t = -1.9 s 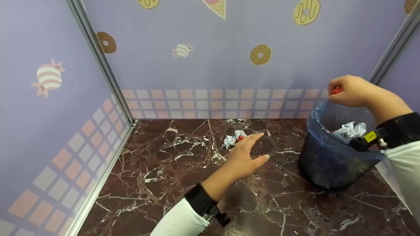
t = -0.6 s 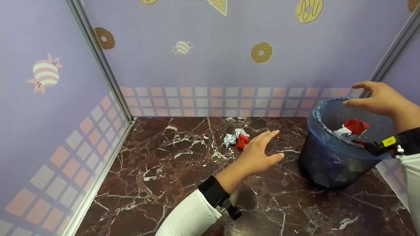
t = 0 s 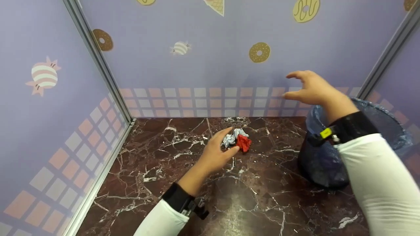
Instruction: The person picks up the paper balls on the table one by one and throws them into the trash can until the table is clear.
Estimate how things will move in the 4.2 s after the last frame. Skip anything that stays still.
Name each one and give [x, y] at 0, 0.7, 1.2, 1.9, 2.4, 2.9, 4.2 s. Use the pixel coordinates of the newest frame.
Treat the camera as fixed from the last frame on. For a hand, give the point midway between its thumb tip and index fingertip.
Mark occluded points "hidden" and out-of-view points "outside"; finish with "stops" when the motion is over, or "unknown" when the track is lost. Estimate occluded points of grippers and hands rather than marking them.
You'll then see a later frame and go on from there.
red crumpled paper ball: [243, 142] [243, 142] [241, 147] [243, 151] [242, 153] [241, 155] [296, 97]
left hand: [233, 135] [188, 158] [179, 167] [178, 169] [179, 169] [182, 170] [236, 151]
right hand: [281, 84] [239, 127] [237, 149] [240, 152] [240, 153] [240, 153] [287, 102]

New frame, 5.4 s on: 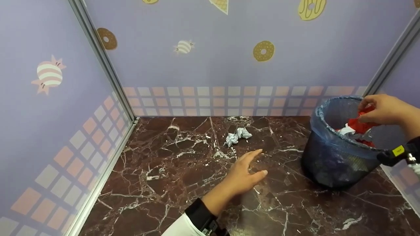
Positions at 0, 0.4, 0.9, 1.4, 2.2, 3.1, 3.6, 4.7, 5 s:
red crumpled paper ball: [366, 112] [361, 132] hidden hidden hidden hidden hidden hidden hidden
white crumpled paper ball: [232, 139] [232, 139] [232, 139] [232, 139] [229, 138] [230, 148] [231, 150] [239, 135] [259, 112]
left hand: [262, 157] [251, 156] [226, 157] [199, 165] [178, 181] [174, 184] unknown
right hand: [355, 113] [347, 106] [303, 93] [257, 97] [225, 133] [228, 146] [229, 148] [237, 137] [257, 116]

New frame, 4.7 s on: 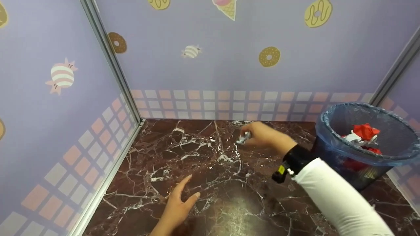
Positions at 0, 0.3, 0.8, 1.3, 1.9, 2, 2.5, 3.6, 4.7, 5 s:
white crumpled paper ball: [243, 138] [264, 116] [332, 99] [381, 116] [373, 142] hidden hidden hidden hidden hidden
white crumpled paper ball: [247, 137] [247, 137] [247, 137] [247, 137] [247, 137] [247, 137] [247, 137] [247, 137] [238, 147] [238, 149]
left hand: [194, 180] [209, 172] [246, 164] [265, 170] [261, 171] [260, 171] [245, 170] [193, 177] [176, 187] [176, 187]
right hand: [242, 140] [262, 120] [328, 101] [375, 114] [375, 119] [373, 117] [345, 94] [247, 118] [239, 148] [238, 150]

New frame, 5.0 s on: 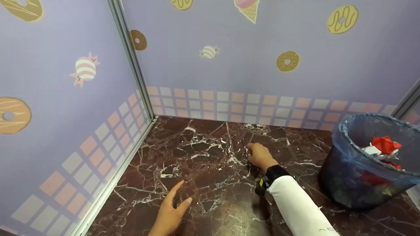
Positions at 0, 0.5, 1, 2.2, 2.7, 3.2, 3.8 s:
white crumpled paper ball: [249, 152] [248, 155] [255, 150] [367, 118] [385, 130] [381, 131] hidden
left hand: [186, 185] [189, 182] [203, 173] [252, 180] [259, 187] [254, 186] unknown
right hand: [249, 153] [249, 156] [257, 149] [364, 119] [383, 129] [377, 127] unknown

